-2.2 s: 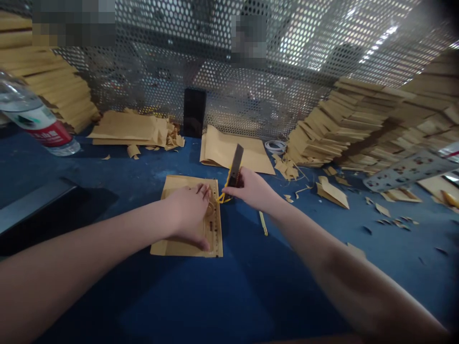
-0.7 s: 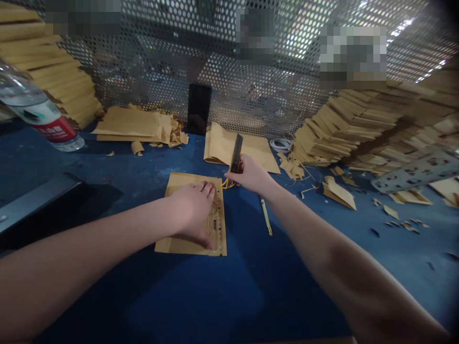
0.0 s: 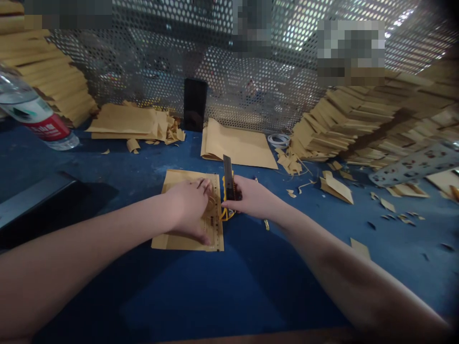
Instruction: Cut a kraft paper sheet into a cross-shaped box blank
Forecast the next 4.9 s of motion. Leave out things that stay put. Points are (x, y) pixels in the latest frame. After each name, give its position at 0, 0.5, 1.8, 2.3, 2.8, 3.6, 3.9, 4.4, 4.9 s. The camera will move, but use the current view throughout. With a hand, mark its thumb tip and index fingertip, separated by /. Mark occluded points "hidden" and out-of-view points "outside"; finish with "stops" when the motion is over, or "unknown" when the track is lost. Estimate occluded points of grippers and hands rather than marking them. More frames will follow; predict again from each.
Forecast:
clear plastic ruler: (212, 215) (213, 215) (198, 215) (197, 218) (196, 218) (194, 222) (193, 220) (171, 216) (169, 219)
yellow and black utility knife: (229, 188) (227, 211) (249, 178) (243, 175) (241, 176) (239, 177) (238, 178) (243, 180) (243, 180)
left hand: (207, 223)/(210, 202) (205, 224)/(210, 202) (191, 235)/(202, 201) (210, 235)/(213, 217) (215, 231)/(221, 204) (213, 217)/(219, 194) (207, 218)/(216, 190) (179, 234)/(209, 182) (178, 237)/(206, 183)
right hand: (219, 197)/(219, 190) (217, 220)/(216, 210) (233, 184)/(235, 179) (234, 182)/(238, 173) unknown

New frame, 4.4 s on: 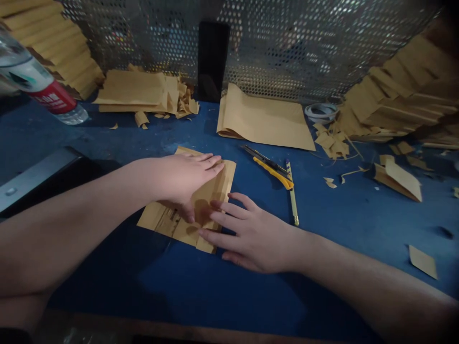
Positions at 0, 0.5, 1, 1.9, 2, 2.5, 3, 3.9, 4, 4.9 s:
creased kraft paper sheet: (192, 200) (198, 201) (199, 201) (199, 194) (201, 194) (201, 195) (196, 203) (208, 216) (209, 213) (211, 213)
clear plastic ruler: (180, 199) (178, 202) (175, 202) (174, 196) (176, 197) (176, 200) (177, 204) (220, 220) (212, 210) (213, 201)
left hand: (188, 219)/(223, 163) (187, 222)/(220, 164) (174, 218)/(217, 166) (184, 187)/(203, 159) (181, 187)/(201, 161) (189, 167)/(194, 149) (190, 172)/(187, 159) (211, 191)/(213, 177) (218, 223)/(224, 211) (226, 216)/(231, 207)
right hand: (220, 252)/(201, 235) (230, 252)/(246, 239) (234, 258)/(224, 213) (238, 201)/(239, 183) (240, 197)/(241, 185) (239, 197)/(240, 173) (257, 168)/(260, 156) (249, 180)/(254, 176) stops

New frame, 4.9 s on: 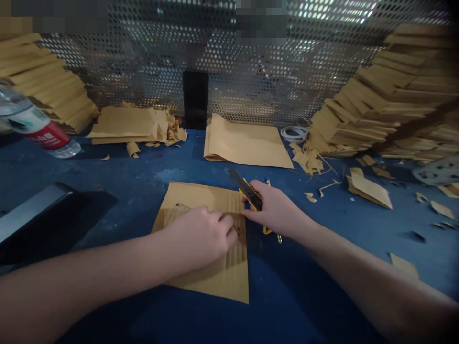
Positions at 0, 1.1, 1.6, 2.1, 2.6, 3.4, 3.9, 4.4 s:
creased kraft paper sheet: (203, 238) (199, 231) stops
clear plastic ruler: (204, 225) (213, 218) (212, 218) (216, 213) stops
yellow and black utility knife: (250, 195) (260, 193) stops
left hand: (217, 240)/(222, 230) (224, 267)/(233, 225) (223, 265)/(234, 223) (223, 259)/(235, 223) (224, 260)/(234, 221) (225, 262)/(233, 222) (226, 262)/(234, 221) (227, 267)/(234, 222)
right hand: (236, 203)/(240, 198) (259, 213)/(262, 205) stops

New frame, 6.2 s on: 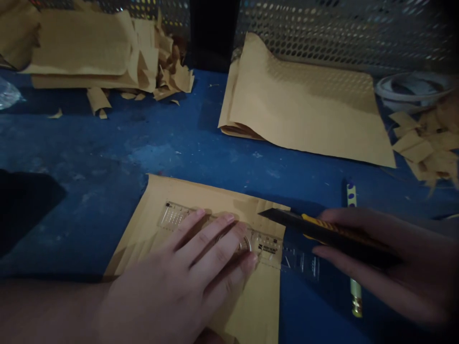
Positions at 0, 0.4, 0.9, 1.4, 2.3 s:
creased kraft paper sheet: (201, 269) (201, 270) (200, 269) (198, 269) (191, 261)
left hand: (237, 326)/(255, 254) (236, 336)/(257, 256) (237, 331)/(255, 254) (237, 330)/(254, 256) (229, 333)/(255, 257)

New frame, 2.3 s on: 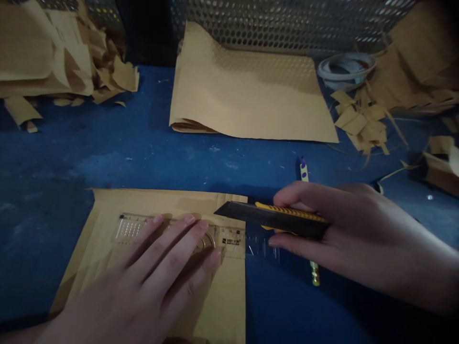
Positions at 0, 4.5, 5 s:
creased kraft paper sheet: (158, 271) (158, 281) (159, 288)

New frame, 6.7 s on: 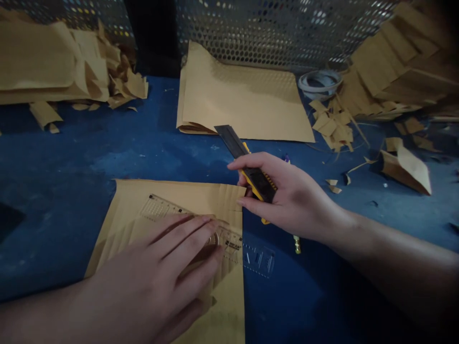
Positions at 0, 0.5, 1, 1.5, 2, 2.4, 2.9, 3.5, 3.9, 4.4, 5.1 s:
creased kraft paper sheet: (171, 263) (174, 260) (163, 270) (162, 274) (162, 268) (171, 258) (170, 253) stops
clear plastic ruler: (205, 234) (214, 236) (195, 249) (200, 247) (202, 244) (202, 241) (202, 237) (202, 235) stops
yellow and black utility knife: (250, 170) (249, 171) (241, 171) (283, 253) (248, 240) (249, 228) (251, 224) stops
left hand: (209, 290)/(225, 255) (195, 253)/(213, 250) (189, 234)/(204, 207) (200, 240)/(200, 208) (202, 248)/(202, 198) (202, 246)/(203, 195) (203, 248)/(204, 194) (200, 243)/(202, 192) stops
right hand: (243, 194)/(225, 168) (242, 192)/(226, 169) (230, 192)/(214, 169) (238, 225)/(230, 174) (223, 236)/(221, 222) (233, 220)/(226, 213) (230, 220)/(227, 206) (232, 218)/(228, 208) stops

